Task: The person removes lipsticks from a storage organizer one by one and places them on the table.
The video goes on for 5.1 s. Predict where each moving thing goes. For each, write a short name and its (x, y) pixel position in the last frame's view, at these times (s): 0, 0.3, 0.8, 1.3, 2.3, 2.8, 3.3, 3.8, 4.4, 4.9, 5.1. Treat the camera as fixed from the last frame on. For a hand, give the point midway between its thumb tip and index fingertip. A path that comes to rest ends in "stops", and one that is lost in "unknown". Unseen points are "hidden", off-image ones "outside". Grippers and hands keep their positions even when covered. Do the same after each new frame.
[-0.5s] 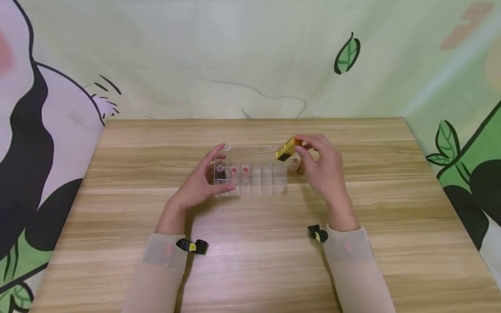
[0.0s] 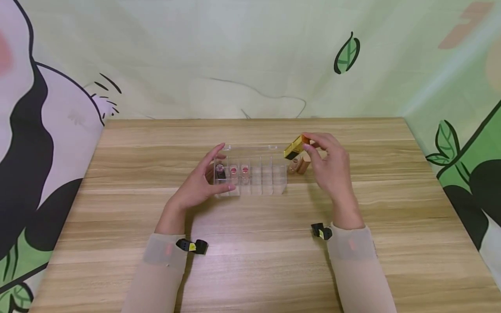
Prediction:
gold and black square lipstick: (296, 147) (300, 146) (308, 144) (313, 143) (323, 142) (325, 143) (324, 145) (323, 148) (319, 153) (316, 157) (315, 159)
right hand: (296, 142) (300, 141) (307, 139) (314, 138) (324, 137) (325, 137) (325, 139) (322, 142) (317, 146) (313, 150) (312, 151)

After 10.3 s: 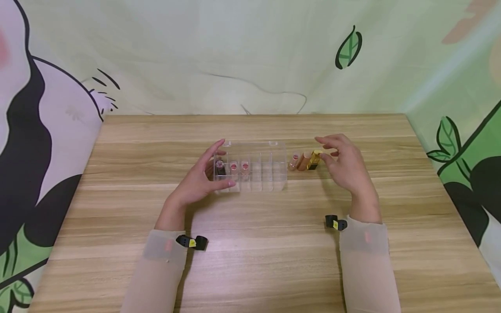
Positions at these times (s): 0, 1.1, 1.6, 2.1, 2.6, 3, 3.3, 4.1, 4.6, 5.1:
right hand: (311, 148) (294, 149) (285, 152) (271, 158) (261, 163) (253, 167) (248, 166) (233, 165) stops

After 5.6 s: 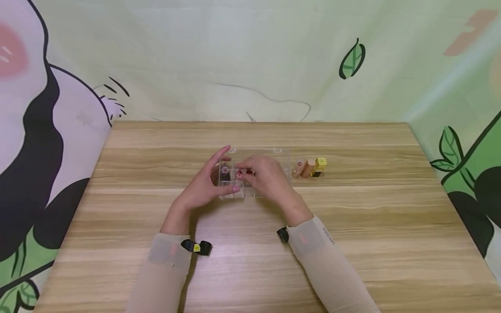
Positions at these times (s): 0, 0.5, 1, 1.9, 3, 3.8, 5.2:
pair of clear pink lipsticks: (244, 174) (244, 172) (246, 170) (253, 166) (278, 163) (301, 163) (310, 173)
right hand: (236, 171) (238, 168) (237, 166) (246, 164) (274, 162) (295, 159) (300, 166)

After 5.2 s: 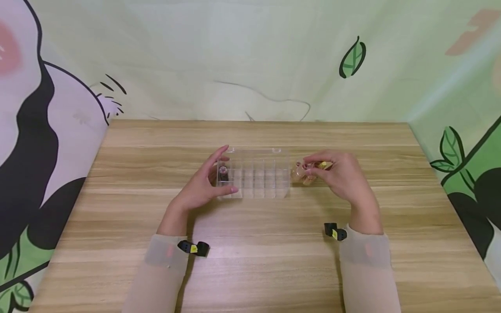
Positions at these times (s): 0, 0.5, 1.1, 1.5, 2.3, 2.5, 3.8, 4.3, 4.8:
pair of clear pink lipsticks: (309, 174) (304, 179) (302, 183) stops
right hand: (299, 166) (296, 170) (294, 175) (292, 177) (294, 178) stops

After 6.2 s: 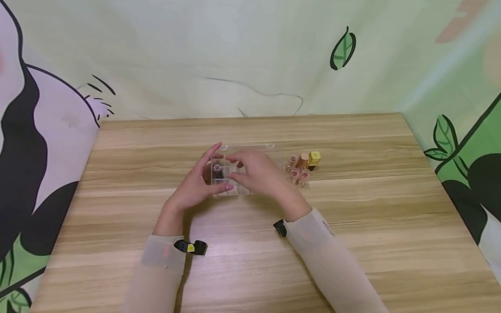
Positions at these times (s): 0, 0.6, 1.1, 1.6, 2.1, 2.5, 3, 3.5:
black lipstick with clear cap: (218, 171) (218, 171) (217, 171) (218, 170) (219, 169) (220, 168) (222, 166) (227, 162)
right hand: (226, 166) (214, 169) (214, 168) (215, 168) (215, 166) (216, 161) (218, 159) (224, 155)

